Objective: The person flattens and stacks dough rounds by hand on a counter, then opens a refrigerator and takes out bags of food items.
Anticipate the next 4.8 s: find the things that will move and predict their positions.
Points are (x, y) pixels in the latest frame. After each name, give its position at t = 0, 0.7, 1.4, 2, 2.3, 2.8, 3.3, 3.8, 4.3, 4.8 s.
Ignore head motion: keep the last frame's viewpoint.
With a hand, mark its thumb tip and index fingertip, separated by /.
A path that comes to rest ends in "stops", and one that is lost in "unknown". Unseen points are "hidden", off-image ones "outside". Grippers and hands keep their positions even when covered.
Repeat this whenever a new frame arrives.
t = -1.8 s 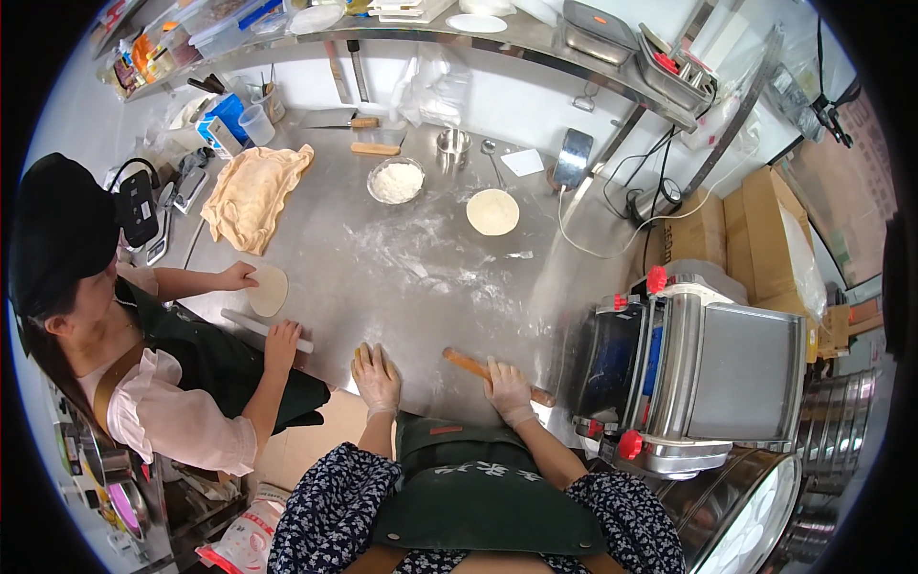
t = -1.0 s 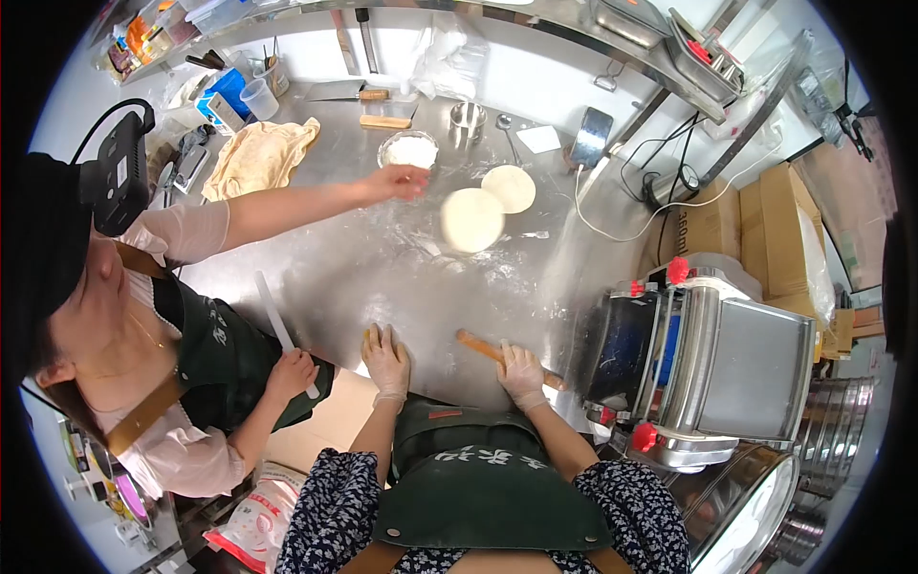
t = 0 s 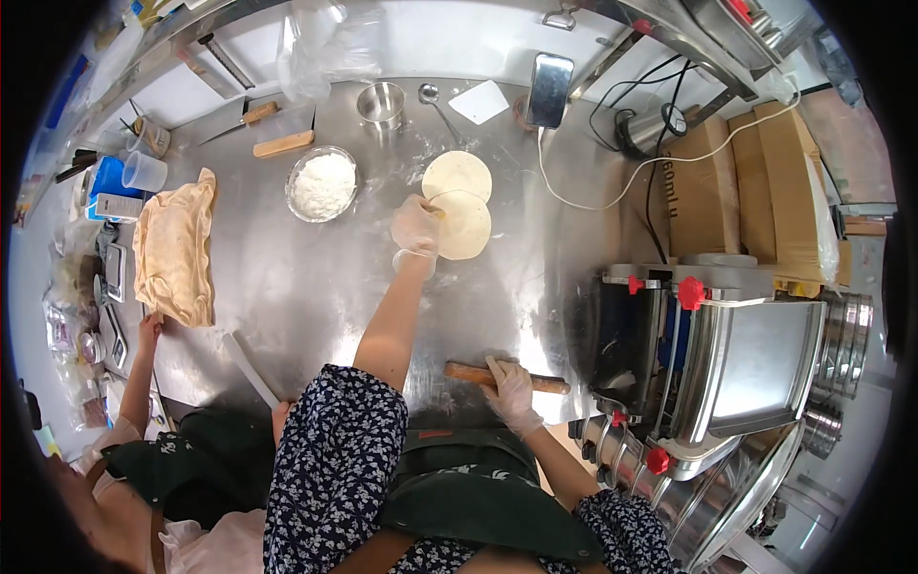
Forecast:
wooden rolling pin: (508, 379) (506, 375) (493, 372) (493, 358) (491, 371) (497, 349) (493, 374) (494, 365) (493, 377) (493, 346)
flat dough round: (458, 225) (462, 236) (453, 334) stops
left hand: (438, 214)/(427, 209) (452, 224)/(441, 215) (440, 310)/(447, 289) (435, 309)/(435, 308) (445, 325)/(439, 315) (450, 319)/(446, 310) (437, 322)/(437, 315) (436, 324)/(432, 320) (437, 320)/(435, 312) (440, 333)/(434, 326)
right hand: (481, 388)/(489, 357) (479, 384)/(485, 355) (463, 385)/(475, 351) (466, 330)/(491, 296) (474, 360)/(495, 330) (473, 307)/(506, 279) (485, 356)/(508, 329) (476, 322)/(510, 298) (476, 361)/(501, 331) (477, 304)/(504, 278)

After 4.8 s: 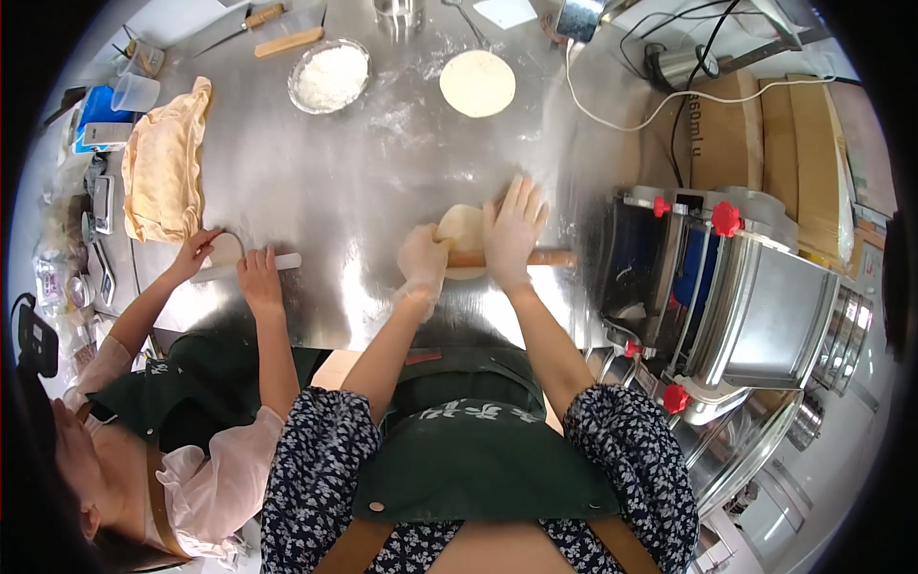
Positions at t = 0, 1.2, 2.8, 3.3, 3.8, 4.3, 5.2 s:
wooden rolling pin: (506, 258) (503, 297) (499, 296) (504, 266) (502, 276) (499, 273) (497, 285)
flat dough round: (465, 241) (455, 239) (446, 239) (461, 244) (459, 250) stops
left hand: (450, 242)/(443, 234) (448, 225)/(447, 218) (434, 232)/(432, 224) (441, 244)/(435, 236) (449, 232)/(446, 225) (427, 240)/(423, 233) (434, 240)/(431, 237)
right hand: (493, 212)/(523, 187) (486, 290)/(513, 256) (484, 288)/(508, 253) (487, 226)/(518, 198) (481, 248)/(506, 214) (482, 239)/(505, 209) (480, 267)/(501, 234)

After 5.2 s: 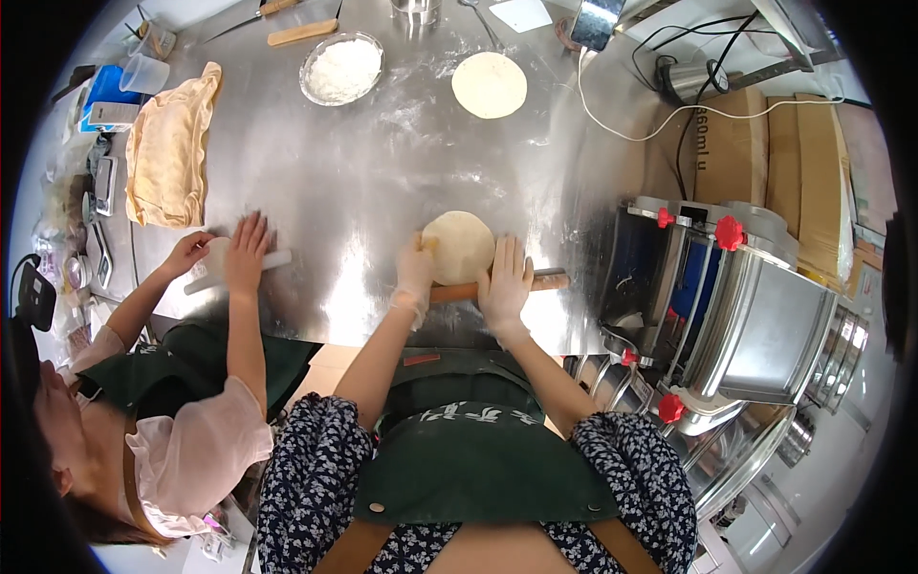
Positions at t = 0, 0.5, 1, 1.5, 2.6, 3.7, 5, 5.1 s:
wooden rolling pin: (499, 287) (501, 281) (499, 298) (500, 262) (523, 258) (389, 60) stops
flat dough round: (458, 248) (461, 250) (456, 237) (466, 244) (490, 98) stops
left hand: (439, 238)/(436, 235) (439, 251)/(433, 245) (441, 230)/(439, 224) (455, 247)/(451, 241) (440, 157)/(413, 122) (406, 235)/(387, 210) (407, 221)/(391, 199) (407, 221)/(391, 199)
right hand: (483, 268)/(506, 236) (482, 240)/(513, 212) (489, 286)/(516, 251) (488, 222)/(520, 195) (510, 277)/(523, 251) (555, 242)/(583, 223) (589, 62)/(601, 61) (589, 63)/(601, 61)

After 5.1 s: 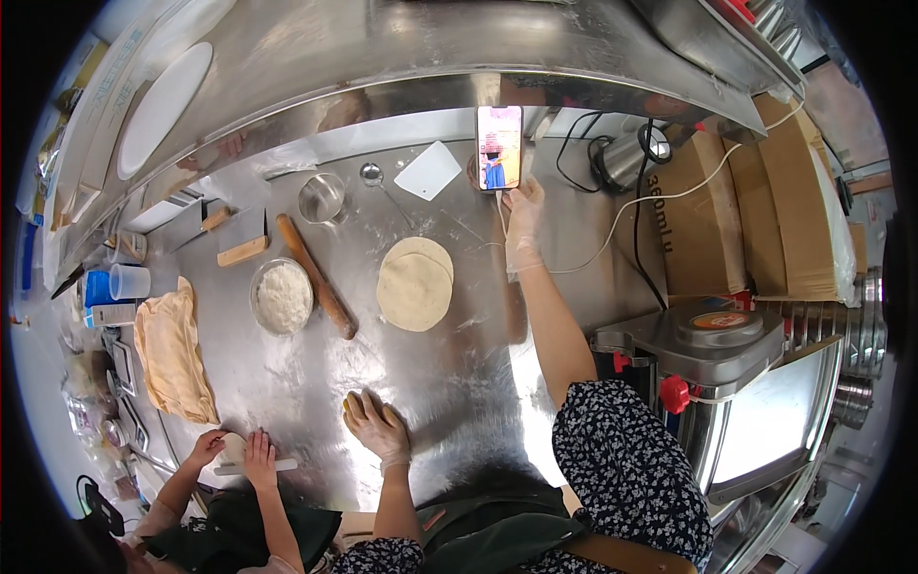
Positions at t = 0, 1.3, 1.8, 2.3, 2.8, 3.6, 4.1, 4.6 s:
left hand: (384, 408)/(364, 393) (387, 407)/(367, 392) (392, 400)/(370, 385) (391, 419)/(382, 401) (393, 440)/(383, 424) (414, 453)/(404, 440) (419, 457)/(405, 444) (419, 459)/(405, 444)
right hand: (512, 189)/(526, 177) (477, 151)/(546, 130) (463, 412)/(492, 378) (491, 439)/(500, 423) (498, 447)/(509, 429) (514, 448)/(521, 428) (533, 438)/(547, 409) (536, 434)/(544, 409)

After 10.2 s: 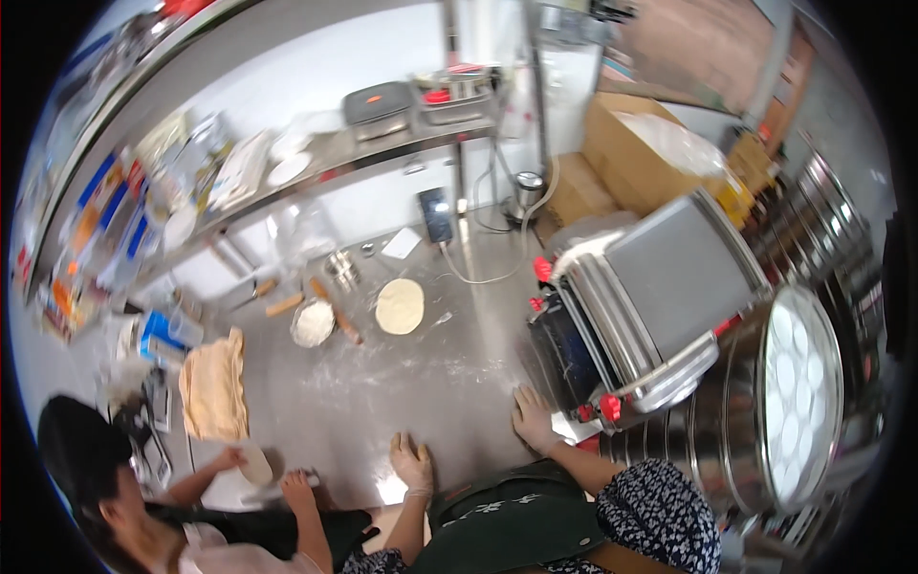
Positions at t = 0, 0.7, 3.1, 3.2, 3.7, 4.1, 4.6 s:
left hand: (424, 446)/(407, 430) (481, 417)/(476, 384) (558, 478)/(569, 444) (555, 485)/(569, 452) (483, 486)/(502, 464) (474, 463)/(491, 444) (439, 415)/(446, 389)
right hand: (513, 409)/(515, 391) (500, 388)/(467, 384) (579, 460)/(572, 444) (579, 462)/(572, 446) (566, 487)/(556, 481) (551, 559)/(534, 563) outside

